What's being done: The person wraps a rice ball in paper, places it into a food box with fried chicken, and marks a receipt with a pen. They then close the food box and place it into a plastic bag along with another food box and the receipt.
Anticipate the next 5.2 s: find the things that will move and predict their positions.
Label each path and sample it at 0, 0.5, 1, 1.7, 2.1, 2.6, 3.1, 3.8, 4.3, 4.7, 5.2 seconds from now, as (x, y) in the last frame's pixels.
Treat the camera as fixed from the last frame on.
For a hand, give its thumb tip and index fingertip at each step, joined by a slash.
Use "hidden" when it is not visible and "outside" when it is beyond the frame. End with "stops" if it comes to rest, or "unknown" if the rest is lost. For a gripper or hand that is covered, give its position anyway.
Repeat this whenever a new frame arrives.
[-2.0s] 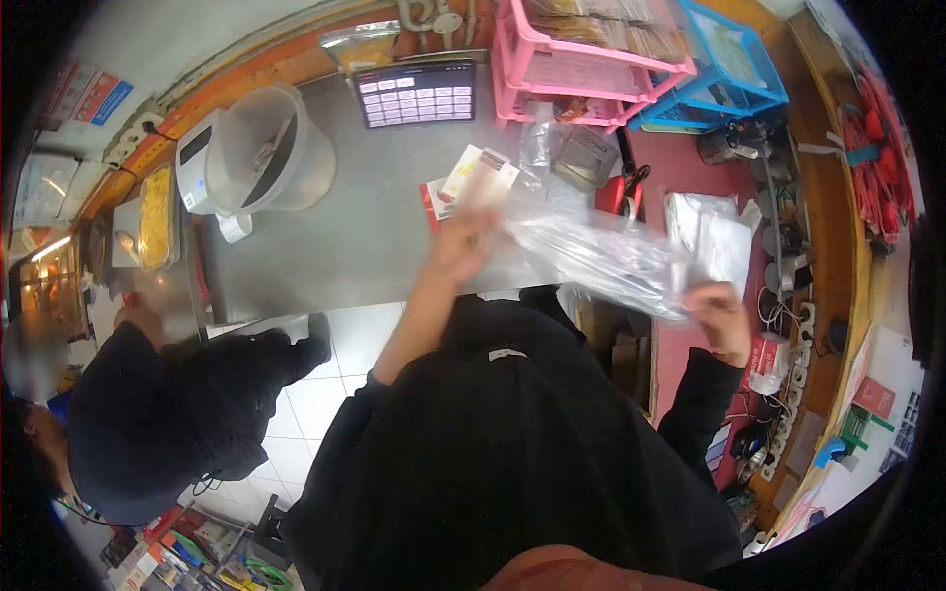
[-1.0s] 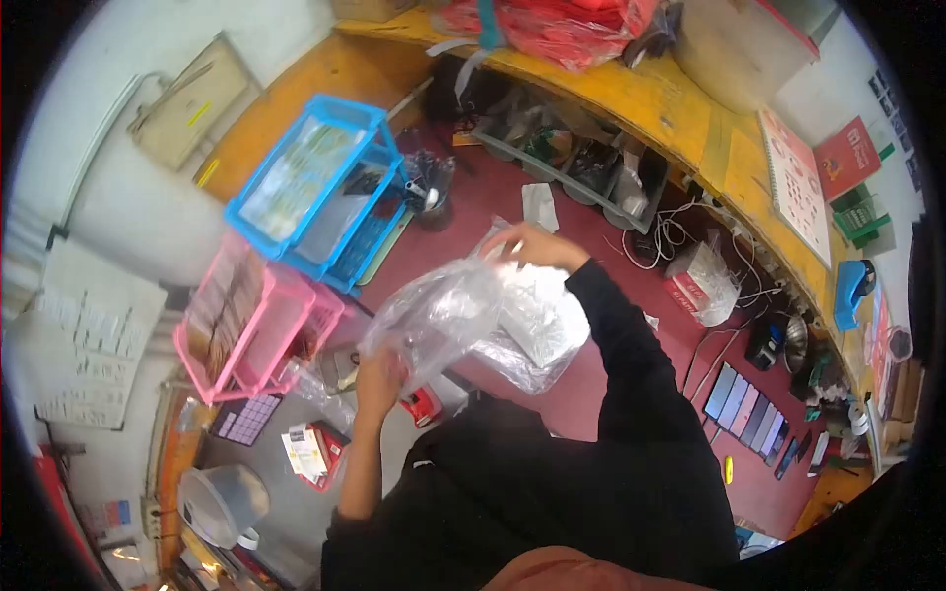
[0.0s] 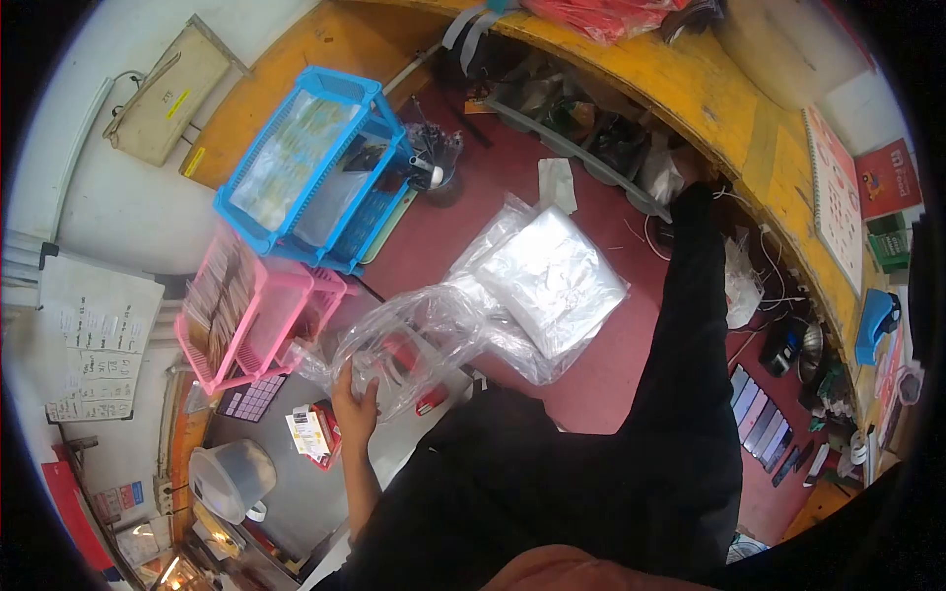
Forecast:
clear plastic bag: (409, 347) (398, 373) (360, 438) (370, 460) (354, 448) (338, 472) (324, 484) (354, 482) (365, 475) hidden hidden
red food box: (324, 434) (324, 434) (324, 434) (324, 434) (324, 434) (270, 431) (349, 460) (338, 486) stops
white food box with receipt: (305, 431) (305, 431) (305, 431) (292, 447) (301, 495) (295, 498) (295, 498) (297, 503) (253, 540) (253, 564) (259, 569)
small clear packet: (664, 174) (660, 144) (349, 454) hidden hidden hidden hidden hidden hidden hidden hidden
left hand: (376, 381)/(351, 358) (378, 409)/(345, 378) (376, 472)/(314, 442) (390, 490)/(348, 457) (390, 491)/(351, 472) (363, 500)/(312, 474) (342, 507)/(301, 487) (370, 504)/(344, 487) (366, 499)/(341, 482) (340, 493)/(322, 470) (343, 496)/(322, 476)
right hand: (675, 137)/(686, 125) (677, 138)/(671, 122) (347, 461)/(347, 457) (306, 466)/(273, 435) (323, 494)/(286, 496) (284, 455)/(245, 432) (364, 471)/(325, 455) (314, 498)/(282, 499) (276, 536)/(231, 533) (284, 563)/(224, 552) (294, 567)/(227, 555)

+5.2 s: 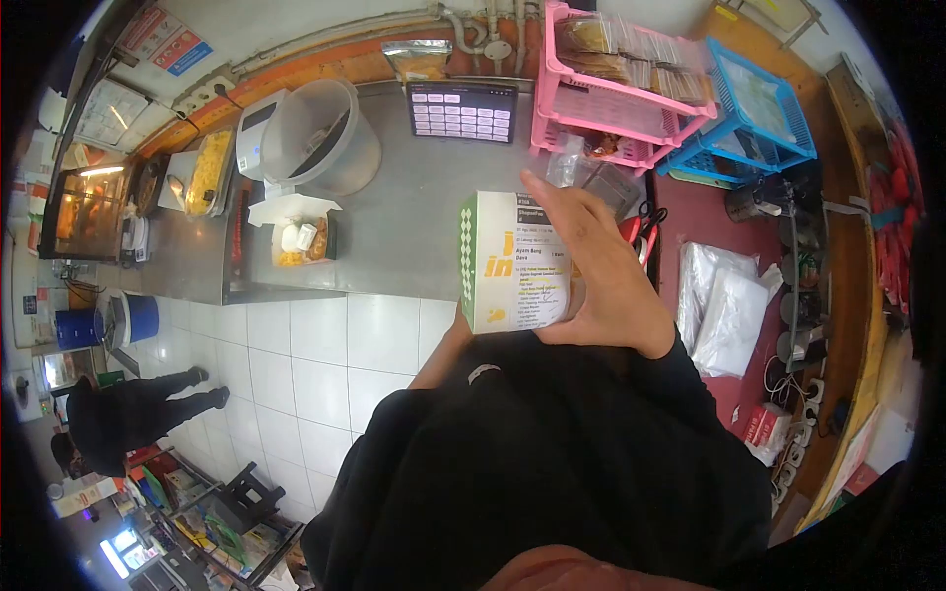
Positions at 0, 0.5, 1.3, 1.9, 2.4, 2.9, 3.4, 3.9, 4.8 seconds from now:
clear plastic bag: hidden hidden hidden hidden (503, 275) (524, 276) (521, 274) (524, 286) (677, 252)
red food box: (492, 270) (492, 270) (492, 270) (492, 270) (492, 270) (512, 284) (498, 274) (497, 277) (587, 234)
white food box with receipt: (517, 262) (553, 273) (556, 274) (539, 265) (510, 270) (521, 273) (515, 271) (512, 278) (636, 177)
left hand: (531, 286)/(522, 247) (541, 289)/(532, 249) (545, 289)/(535, 248) (543, 287)/(532, 245) (464, 294)/(447, 243) (468, 284)/(470, 225) (606, 291)/(595, 225) (616, 375)/(630, 301) (547, 285)/(593, 190)
right hand: (549, 311)/(532, 184) (576, 320)/(576, 200) (582, 321)/(577, 202) (567, 312)/(551, 191) (526, 296)/(501, 241) (604, 288)/(601, 264) (554, 304)/(549, 274) (528, 313)/(528, 295) (698, 191)/(701, 152)

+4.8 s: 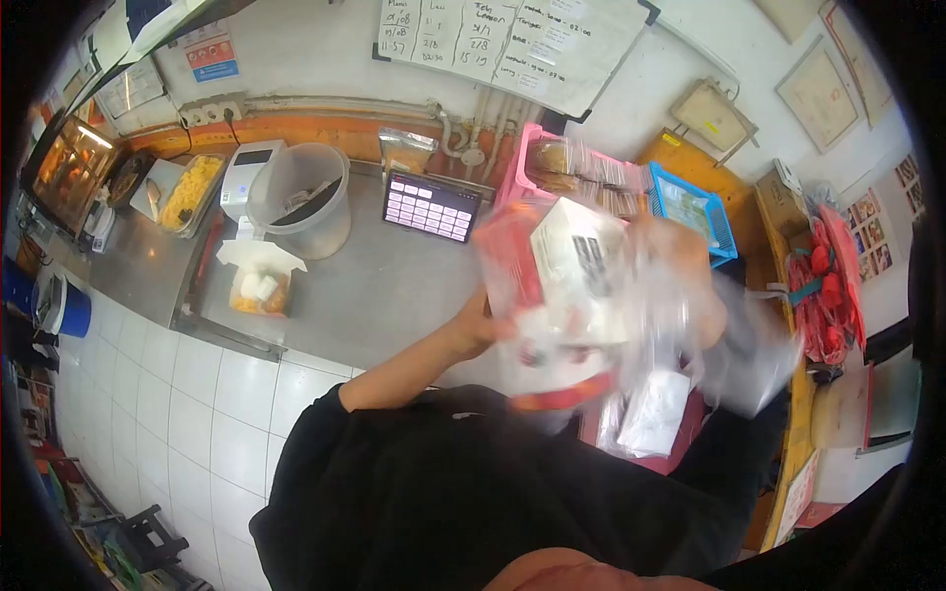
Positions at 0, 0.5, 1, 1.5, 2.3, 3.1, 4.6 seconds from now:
clear plastic bag: (606, 313) (536, 295) (471, 322) (472, 320) (458, 323) (459, 331) (446, 326)
red food box: (532, 318) (506, 311) (467, 340) (456, 346) stops
white food box with receipt: (579, 266) (519, 280) (468, 337) stops
left hand: (516, 330)/(548, 274) (483, 305)/(482, 292) (466, 328)/(457, 327) (467, 330)/(456, 328) (466, 331)/(456, 326) (460, 329)/(463, 324) (460, 320)/(458, 313)
right hand: (622, 273)/(625, 247) (535, 297)/(534, 277) (492, 304)/(495, 301) (522, 292)/(525, 290) (544, 267)/(544, 263) (483, 333)/(479, 323) (467, 326)/(466, 330)

